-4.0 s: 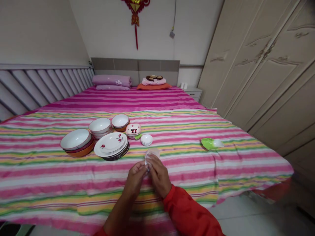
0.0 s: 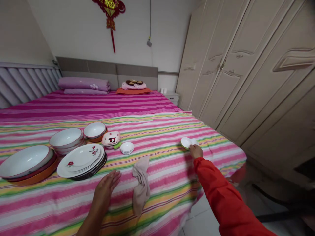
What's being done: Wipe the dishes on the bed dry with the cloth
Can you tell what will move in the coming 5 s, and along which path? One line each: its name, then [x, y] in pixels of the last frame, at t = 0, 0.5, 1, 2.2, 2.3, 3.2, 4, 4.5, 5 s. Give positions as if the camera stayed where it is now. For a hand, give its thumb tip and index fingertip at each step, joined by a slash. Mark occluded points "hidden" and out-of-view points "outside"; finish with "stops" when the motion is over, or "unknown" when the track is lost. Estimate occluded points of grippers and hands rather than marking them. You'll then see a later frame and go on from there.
pale pink cloth: [141, 185] [141, 185] [141, 185] [141, 185] [141, 185] [123, 191] [128, 189] stops
small white saucer: [127, 147] [127, 147] [127, 147] [121, 165] stops
left hand: [113, 174]/[115, 171] [114, 176]/[116, 172] [115, 175]/[116, 172] [114, 163]/[124, 158] [114, 163]/[123, 158] [120, 167]/[121, 160] [118, 164]/[123, 158] stops
right hand: [191, 145]/[188, 149] [190, 145]/[192, 145] [156, 141]/[160, 148] [126, 164]/[129, 171] [128, 162]/[131, 171] [121, 167]/[118, 163] [130, 175]/[121, 171] [122, 180]/[119, 165] [127, 175]/[117, 167]

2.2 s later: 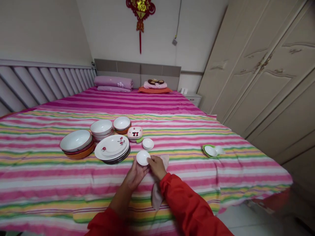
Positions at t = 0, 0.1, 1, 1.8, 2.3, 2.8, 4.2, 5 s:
pale pink cloth: [157, 189] [157, 189] [148, 181] [151, 181] [149, 183] [150, 182] [150, 152] [149, 158]
small white saucer: [143, 157] [143, 158] [143, 159] [145, 158] [144, 158] [144, 159] hidden [142, 165]
left hand: [137, 155]/[145, 152] [137, 155]/[144, 152] [142, 159]/[142, 153] [140, 156]/[144, 151] [140, 155]/[148, 151] [140, 155]/[146, 152] [146, 163]/[145, 157] [143, 159]/[144, 154]
right hand: [147, 158]/[150, 165] [150, 156]/[152, 165] [144, 160]/[142, 155] [151, 168]/[143, 163] [143, 171]/[142, 157] [148, 168]/[140, 158] [142, 165]/[138, 158] [147, 172]/[140, 163]

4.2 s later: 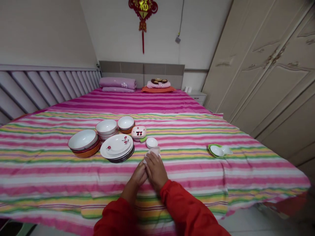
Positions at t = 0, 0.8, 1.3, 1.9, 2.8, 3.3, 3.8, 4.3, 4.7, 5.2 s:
pale pink cloth: [154, 152] [152, 158] [155, 175] [153, 177] [151, 175] [152, 181] [150, 179] [149, 181] stops
small white saucer: hidden [146, 164] [152, 159] [150, 159] stops
left hand: [150, 162]/[149, 157] [147, 159]/[148, 154] [148, 158]/[148, 152] [149, 159]/[150, 155] [146, 156]/[151, 152] stops
right hand: [146, 165]/[142, 158] [151, 172]/[143, 163] [158, 155]/[155, 151] [152, 151]/[149, 154] [150, 167]/[145, 161] [148, 158]/[144, 155] [150, 160]/[143, 158] [150, 164]/[144, 163] [152, 159]/[148, 157] [152, 159]/[147, 156]

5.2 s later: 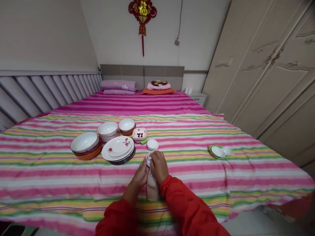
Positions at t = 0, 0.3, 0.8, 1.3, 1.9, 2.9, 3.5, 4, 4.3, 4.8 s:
pale pink cloth: [152, 183] [154, 187] [157, 190] [158, 188] [157, 181] [158, 178] [159, 182] [159, 179] [159, 184] [158, 178]
left hand: [146, 156]/[152, 154] [143, 155]/[150, 151] [141, 156]/[148, 151] [139, 155]/[147, 149] [148, 160]/[150, 154] [153, 161]/[155, 158] [156, 165]/[156, 159] [156, 165]/[156, 156] [156, 166]/[155, 162] [155, 165]/[156, 157]
right hand: [153, 160]/[147, 157] [156, 169]/[152, 167] [153, 157]/[155, 164] [157, 161]/[158, 160] [151, 160]/[144, 156] [159, 157]/[155, 153] [154, 159]/[149, 158] [163, 159]/[159, 157] [152, 162]/[148, 161] [161, 159]/[158, 157]

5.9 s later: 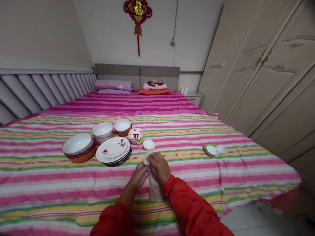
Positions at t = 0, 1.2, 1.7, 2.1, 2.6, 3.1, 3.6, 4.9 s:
pale pink cloth: [155, 184] [161, 179] [161, 179] [161, 179] [161, 179] [161, 179] [161, 179] [157, 183]
small white saucer: [147, 161] [157, 157] [213, 148] stops
small white saucer: [149, 144] [149, 144] [149, 144] [149, 144] [149, 144] [149, 144] [145, 156] [150, 160]
left hand: [152, 165]/[152, 161] [146, 159]/[150, 155] [145, 158]/[151, 154] unknown
right hand: [151, 162]/[145, 159] [162, 155]/[161, 158] [215, 151]/[219, 149] [217, 152]/[219, 152] [194, 142]/[193, 145] [150, 150]/[148, 150] [146, 161]/[143, 161] [154, 166]/[147, 169]

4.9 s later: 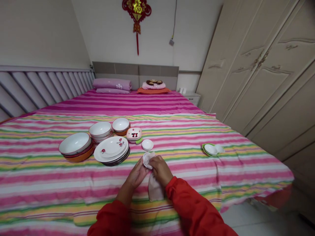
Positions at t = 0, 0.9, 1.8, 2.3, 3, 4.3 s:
pale pink cloth: [155, 183] [148, 178] [152, 179] [153, 175] stops
left hand: [143, 157]/[147, 151] [145, 159]/[147, 157] [143, 158]/[148, 153] [145, 160]/[149, 155] [145, 160]/[148, 153] [145, 158]/[150, 156]
right hand: [152, 166]/[145, 168] [145, 161]/[138, 155] [146, 157]/[143, 157] [155, 157]/[153, 154] [155, 159]/[154, 156] [152, 158]/[149, 155]

